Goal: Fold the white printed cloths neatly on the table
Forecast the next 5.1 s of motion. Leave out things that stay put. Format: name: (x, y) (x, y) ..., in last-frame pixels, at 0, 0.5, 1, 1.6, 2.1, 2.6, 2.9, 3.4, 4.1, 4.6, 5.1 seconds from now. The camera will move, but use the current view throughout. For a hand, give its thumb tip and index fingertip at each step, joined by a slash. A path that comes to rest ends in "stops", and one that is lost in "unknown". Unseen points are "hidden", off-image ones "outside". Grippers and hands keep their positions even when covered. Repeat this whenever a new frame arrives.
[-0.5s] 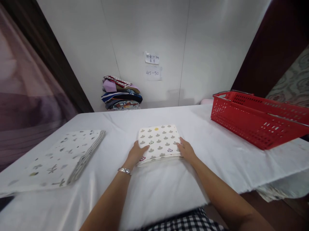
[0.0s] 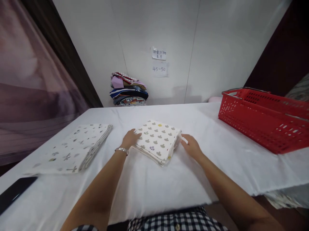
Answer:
white cloth with grey boat print: (157, 140) (159, 144) (163, 151) (160, 151) (159, 153) (160, 153) (160, 154) (160, 155) (160, 155) (162, 152) (163, 152)
left hand: (140, 133)/(135, 129) (139, 139)/(129, 134) (147, 141)/(139, 135) (146, 147)/(142, 148) (145, 146)/(143, 153) (145, 147)/(145, 155) (145, 147)/(145, 156) (146, 147)/(146, 156) (144, 148)/(147, 155) (141, 142)/(142, 149) (144, 139)/(144, 144)
right hand: (180, 139)/(179, 135) (178, 139)/(176, 134) (182, 154)/(182, 142) (156, 151)/(154, 143) (151, 142)/(148, 136) (146, 136)/(141, 135) (143, 133)/(145, 135) (145, 135)/(145, 137) (146, 137)/(142, 137) (177, 144)/(175, 140) (182, 149)/(181, 143)

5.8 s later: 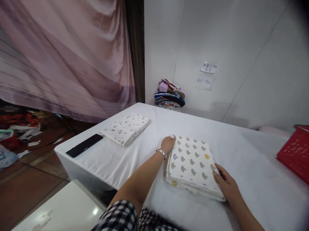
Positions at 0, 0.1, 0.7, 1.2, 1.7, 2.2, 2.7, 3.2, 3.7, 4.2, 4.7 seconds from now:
left hand: (176, 138)/(174, 144) (175, 138)/(173, 144) (175, 135)/(173, 140) (174, 144)/(170, 151) (177, 153)/(170, 159) (170, 161)/(169, 163) (175, 169)/(168, 172) (170, 170)/(165, 174) (170, 165)/(167, 165) (182, 162)/(177, 151) (182, 162)/(177, 151)
right hand: (214, 171)/(214, 165) (214, 171)/(214, 165) (214, 172)/(214, 165) (214, 171)/(214, 165) (214, 172)/(214, 165) (215, 172)/(215, 165) (215, 172)/(215, 165) (215, 173)/(214, 165) (214, 172)/(214, 165) (198, 156)/(199, 146) (187, 147)/(189, 140)

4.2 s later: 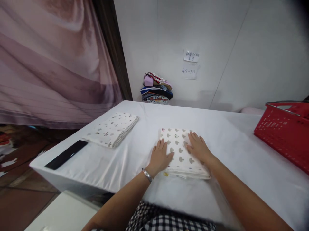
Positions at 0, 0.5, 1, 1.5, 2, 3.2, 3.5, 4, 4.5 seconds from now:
white cloth with grey boat print: (181, 151) (181, 151) (183, 152) (184, 149) (189, 137) (187, 141) (186, 140) stops
left hand: (172, 154)/(167, 144) (172, 154)/(167, 144) (165, 151)/(159, 141) (164, 146)/(162, 134) (179, 136)/(179, 131) (167, 146)/(164, 140) (168, 153)/(173, 146) (164, 150)/(171, 146) (180, 152)/(182, 144)
right hand: (186, 145)/(187, 136) (177, 139)/(178, 131) (183, 133)/(183, 129) (189, 134)/(192, 132) unknown

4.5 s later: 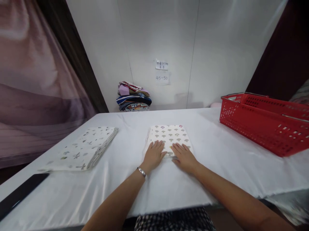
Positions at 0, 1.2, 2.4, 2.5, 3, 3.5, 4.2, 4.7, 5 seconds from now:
white cloth with grey boat print: (168, 139) (168, 139) (177, 141) (175, 142) (178, 140) (178, 140) (177, 142) (174, 142) (172, 142)
left hand: (165, 152)/(166, 144) (166, 152)/(164, 144) (164, 154)/(164, 150) (164, 155)/(166, 153) (159, 150)/(161, 150) (154, 142)/(152, 139) (159, 141)/(154, 137) (163, 152)/(158, 146) (162, 153)/(159, 146)
right hand: (174, 159)/(170, 147) (149, 136)/(149, 130) (190, 132)/(191, 124) (187, 131)/(187, 124) (164, 152)/(164, 143) (166, 167)/(162, 155) (192, 143)/(197, 137) (182, 141)/(181, 132) (168, 149)/(167, 142)

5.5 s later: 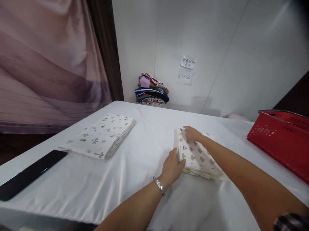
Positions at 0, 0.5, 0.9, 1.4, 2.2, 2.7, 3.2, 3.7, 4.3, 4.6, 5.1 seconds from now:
white cloth with grey boat print: (199, 155) (196, 154) (203, 152) (200, 134) (179, 149) stops
left hand: (184, 160)/(177, 149) (183, 162)/(178, 148) (183, 164)/(173, 145) (177, 137)/(175, 134) (158, 169)/(161, 165) (170, 166)/(172, 156) (169, 165)/(171, 158) (172, 168)/(173, 159) (176, 166)/(178, 161) (177, 167)/(178, 158) (157, 148)/(154, 145)
right hand: (186, 135)/(182, 128) (183, 132)/(179, 131) (195, 127)/(190, 126) (213, 110)/(209, 106) (207, 168)/(199, 159) (200, 167)/(196, 159) (204, 165)/(197, 160) (202, 167)/(196, 161) (196, 166)/(190, 163) (189, 170)/(183, 160) (187, 173)/(181, 162)

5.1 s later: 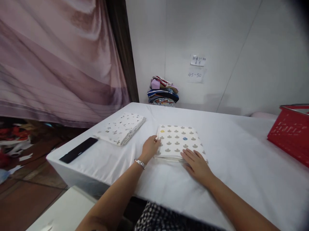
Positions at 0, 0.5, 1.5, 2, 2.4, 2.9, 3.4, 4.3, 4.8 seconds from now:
white cloth with grey boat print: (179, 142) (179, 142) (179, 142) (179, 142) (179, 142) (179, 142) (179, 142) (172, 141) (171, 141)
left hand: (160, 140)/(158, 138) (158, 140)/(157, 142) (171, 146)/(170, 139) (174, 144)/(171, 137) (171, 136)/(167, 130) (169, 135)/(167, 130) (162, 133)/(159, 136) (158, 133)/(158, 138) (157, 134)/(157, 137)
right hand: (185, 164)/(180, 153) (184, 167)/(176, 156) (181, 146)/(179, 137) (184, 134)/(187, 129) (183, 134)/(186, 129) (176, 132)/(179, 125) (174, 135)/(176, 130) (158, 127)/(160, 127) (158, 127)/(159, 126)

